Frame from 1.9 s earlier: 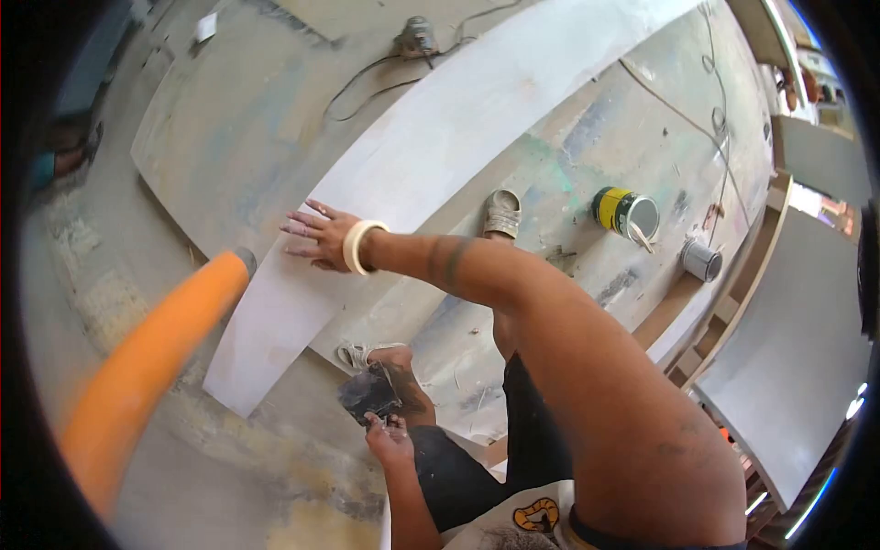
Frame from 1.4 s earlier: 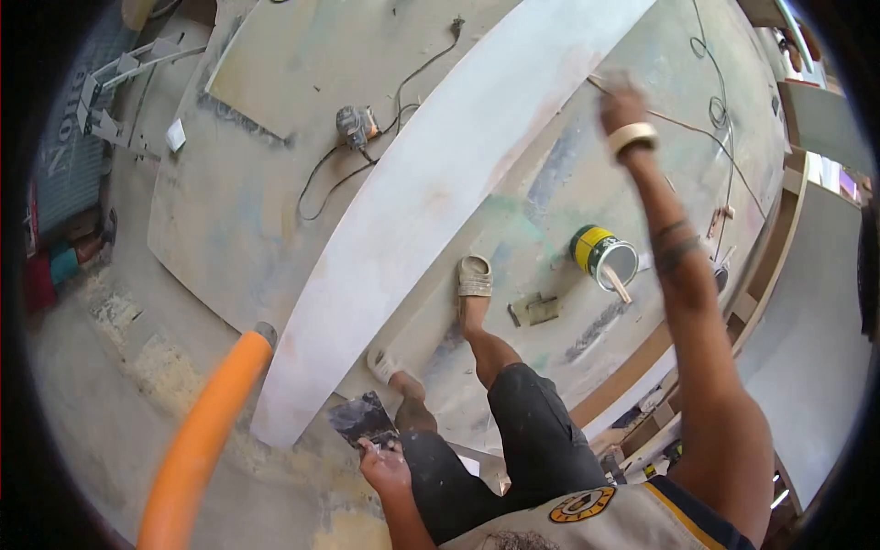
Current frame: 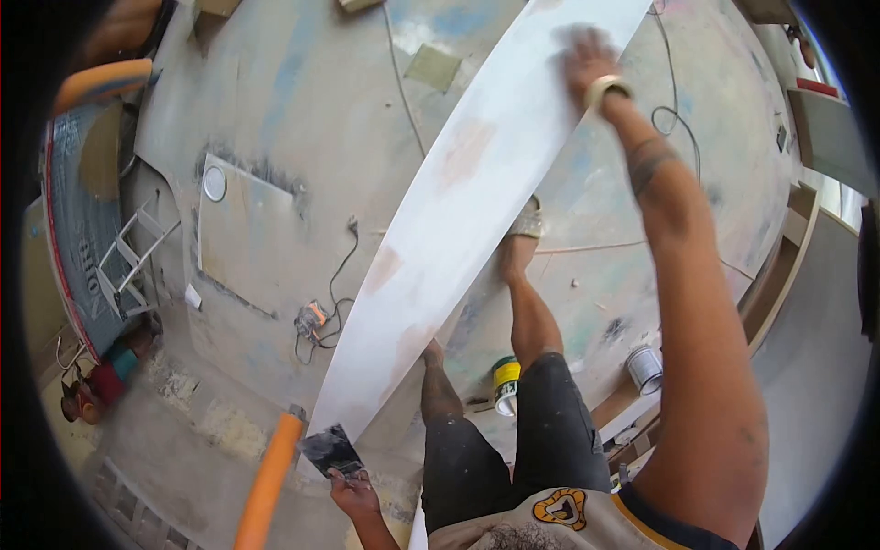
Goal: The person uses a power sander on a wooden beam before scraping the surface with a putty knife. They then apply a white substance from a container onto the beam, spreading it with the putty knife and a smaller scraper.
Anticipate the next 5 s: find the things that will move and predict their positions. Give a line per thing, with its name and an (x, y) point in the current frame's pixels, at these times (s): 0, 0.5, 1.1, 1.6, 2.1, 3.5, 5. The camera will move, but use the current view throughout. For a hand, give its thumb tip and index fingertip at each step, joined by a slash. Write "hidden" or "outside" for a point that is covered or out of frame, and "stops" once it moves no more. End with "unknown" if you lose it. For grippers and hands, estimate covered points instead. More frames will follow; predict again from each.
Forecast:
dark paint-stained metal scraper: (331, 451) (378, 350) (484, 214) (581, 67) (699, 77) (675, 396) (526, 526)
left hand: (337, 476)/(331, 466) (380, 394)/(371, 372) (490, 245)/(478, 232) (649, 99)/(598, 92) (746, 110)/(725, 107) (683, 417)/(687, 407) (531, 532)/(534, 525)
right hand: (561, 71)/(565, 52) (513, 148)/(484, 125) outside outside outside (641, 145)/(634, 162) (389, 407)/(399, 402)

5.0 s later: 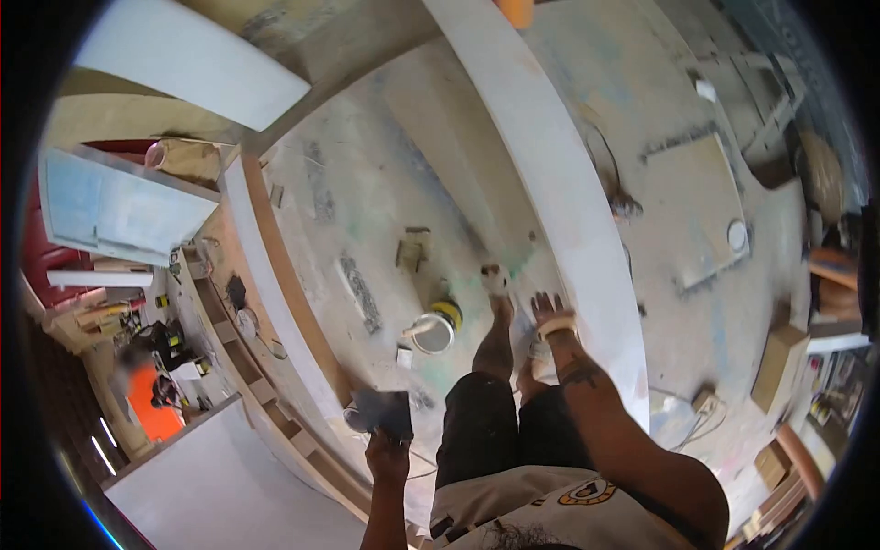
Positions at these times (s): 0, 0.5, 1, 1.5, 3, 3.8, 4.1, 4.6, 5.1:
dark paint-stained metal scraper: (382, 414) (319, 330) (339, 12) outside (198, 34) outside outside outside outside
smaller gray metal scraper: hidden hidden hidden hidden (195, 45) (224, 4) (213, 47) (193, 23) outside
left hand: (389, 431)/(392, 428) (307, 346)/(317, 350) (320, 14)/(325, 22) outside (213, 24)/(224, 41) outside outside outside outside
right hand: (557, 295)/(543, 289) (532, 147)/(515, 139) (427, 30)/(422, 27) outside/(402, 9) (168, 54)/(204, 44) (213, 10)/(249, 4) (209, 49)/(211, 59) (166, 45)/(181, 44) (183, 3)/outside

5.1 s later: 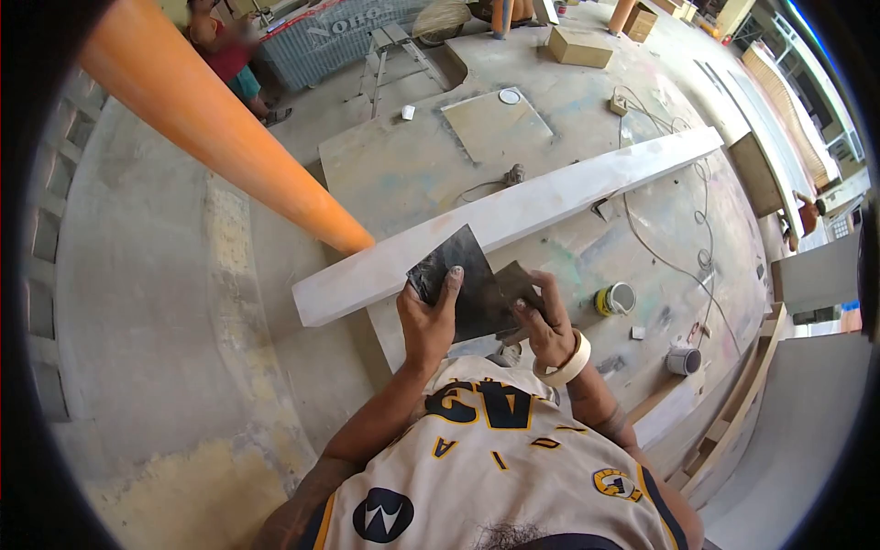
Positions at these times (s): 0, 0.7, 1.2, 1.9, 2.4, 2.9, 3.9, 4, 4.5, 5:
dark paint-stained metal scraper: (461, 283) (438, 260) (491, 292) (527, 331) (514, 314) (515, 311) (517, 340) (512, 328) (520, 306) (490, 282)
smaller gray metal scraper: (517, 296) (566, 286) (513, 274) (601, 287) (580, 308) (570, 290) (561, 301) (525, 337) (500, 355) (596, 293)
left hand: (457, 271)/(446, 264) (425, 255)/(424, 245) (497, 280)/(509, 276) (528, 300)/(538, 302) (519, 285)/(531, 293) (521, 297)/(531, 314) (521, 308)/(542, 324) (519, 313)/(545, 320) (505, 315)/(523, 317) (477, 256)/(494, 260)
right hand: (522, 305)/(520, 275) (569, 289)/(573, 264) (514, 338)/(514, 302) (617, 271)/(601, 269) (587, 283)/(565, 294) (589, 271)/(578, 273) (572, 282)/(577, 294) (536, 315)/(550, 317) (519, 329)/(534, 326) (600, 304)/(616, 292)

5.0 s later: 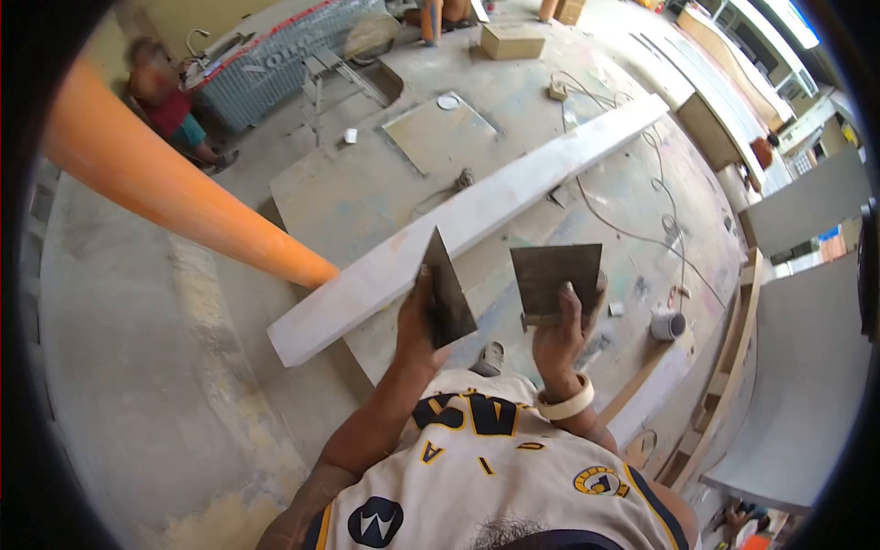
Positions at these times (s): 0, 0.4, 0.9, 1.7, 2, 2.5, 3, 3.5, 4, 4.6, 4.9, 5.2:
dark paint-stained metal scraper: (445, 291) (452, 295) (438, 294) (431, 278) (477, 332) (476, 304) (468, 273) (489, 321) (468, 289) (492, 283) (476, 268) (439, 258)
smaller gray metal scraper: (555, 282) (521, 296) (492, 313) (490, 346) (522, 299) (498, 329) (490, 349) (520, 328) (579, 277) (562, 303) (534, 328) (566, 303)
left hand: (427, 269)/(446, 269) (442, 279)/(427, 269) (437, 285)/(413, 277) (428, 263)/(415, 254) (479, 300)/(486, 288) (473, 285)/(478, 278) (459, 265)/(482, 273) (495, 346)/(502, 337) (459, 272)/(473, 289) (489, 270)/(471, 257) (467, 254)/(450, 241) (415, 255)/(396, 247)
right hand: (561, 292)/(576, 277) (524, 320)/(543, 287) (501, 332)/(491, 297) (506, 329)/(488, 317) (542, 277)/(523, 282) (516, 293)/(505, 300) (501, 318)/(499, 315) (542, 300)/(543, 300) (588, 287)/(596, 279) (569, 315)/(587, 292) (556, 324)/(551, 298) (585, 304)/(583, 284)

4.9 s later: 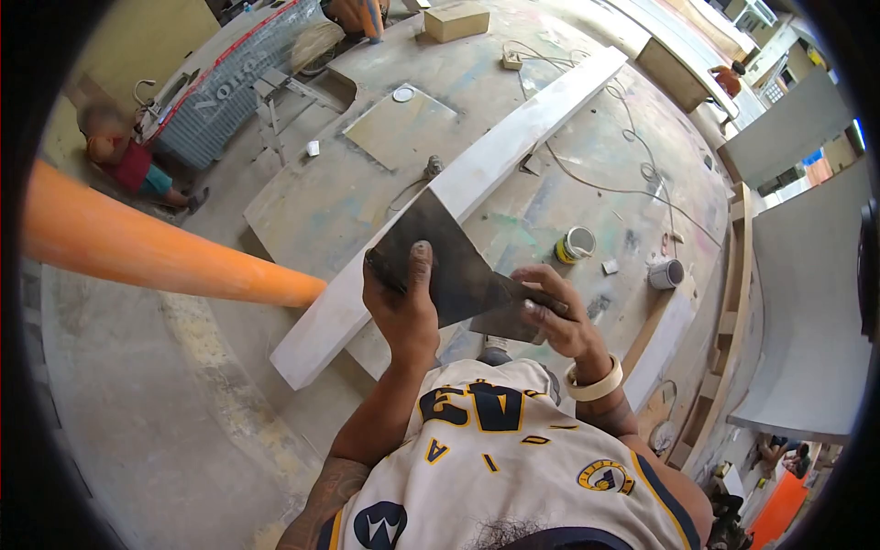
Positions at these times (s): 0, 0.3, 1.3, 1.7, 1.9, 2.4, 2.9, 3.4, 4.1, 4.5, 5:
dark paint-stained metal scraper: (432, 260) (395, 256) (483, 331) (474, 299) (450, 284) (484, 328) (445, 329) (422, 340) (420, 343) (415, 346) (419, 350)
smaller gray metal scraper: (507, 309) (537, 278) (524, 310) (546, 282) (507, 343) (501, 309) (551, 269) (500, 317) (500, 312) (516, 303) (509, 305)
left hand: (417, 248)/(400, 237) (367, 259)/(351, 254) (498, 325)/(491, 304) (456, 279)/(452, 274) (426, 266)/(426, 265) (479, 304)/(489, 290) (413, 293)/(421, 293) (428, 272)/(432, 281) (434, 283)/(439, 286) (436, 276)/(443, 283) (428, 272)/(442, 286)
right hand: (530, 302)/(520, 274) (557, 275)/(552, 254) (535, 299)/(535, 285) (562, 282)/(552, 261) (516, 321)/(501, 299) (504, 300)/(506, 265) (570, 252)/(554, 255) (509, 304)/(503, 306) (514, 298)/(505, 302) (538, 283)/(523, 288) (534, 281)/(516, 286)

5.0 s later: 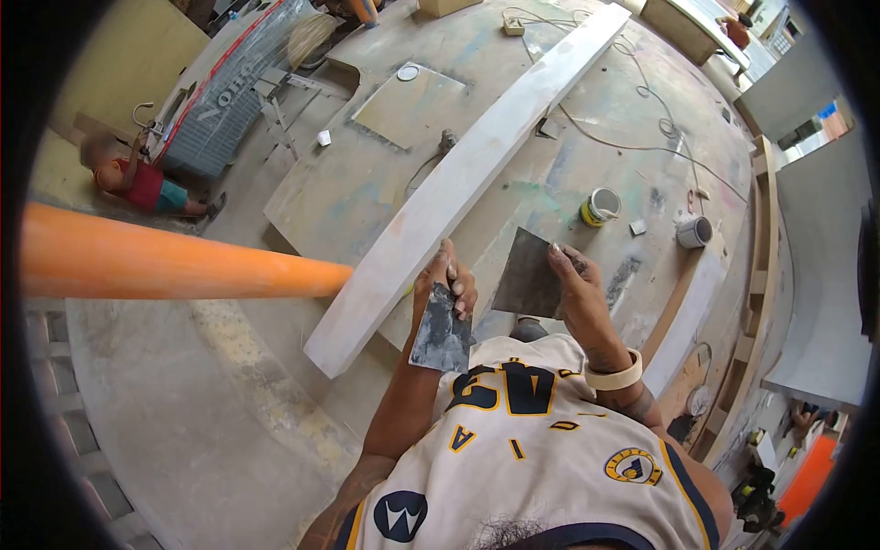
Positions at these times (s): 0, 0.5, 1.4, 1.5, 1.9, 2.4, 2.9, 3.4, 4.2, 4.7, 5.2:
dark paint-stained metal scraper: (441, 331) (451, 335) (490, 342) (498, 331) (546, 304) (575, 266) (504, 154) (530, 87) (571, 92) (620, 184) (670, 320)
smaller gray metal scraper: (531, 276) (533, 279) (601, 233) (601, 236) (595, 224) (613, 200) (613, 112) (607, 104) (596, 118) (599, 263) (691, 365)
left hand: (444, 250)/(460, 262) (457, 251)/(464, 272) (521, 266)/(516, 279) (518, 251)/(516, 271) (571, 225)/(580, 245) (586, 190)/(582, 214) (500, 106)/(515, 142) (528, 75)/(537, 78) (567, 77)/(565, 80) (622, 160)/(617, 155) (680, 292)/(680, 290)
right hand: (555, 250)/(538, 256) (557, 254)/(539, 261) (635, 223)/(617, 223) (630, 230)/(616, 226) (602, 262)/(596, 237) (625, 191)/(609, 193) (633, 112)/(619, 116) (613, 108)/(619, 108) (590, 133)/(601, 106) (624, 251)/(612, 233) (680, 385)/(699, 376)

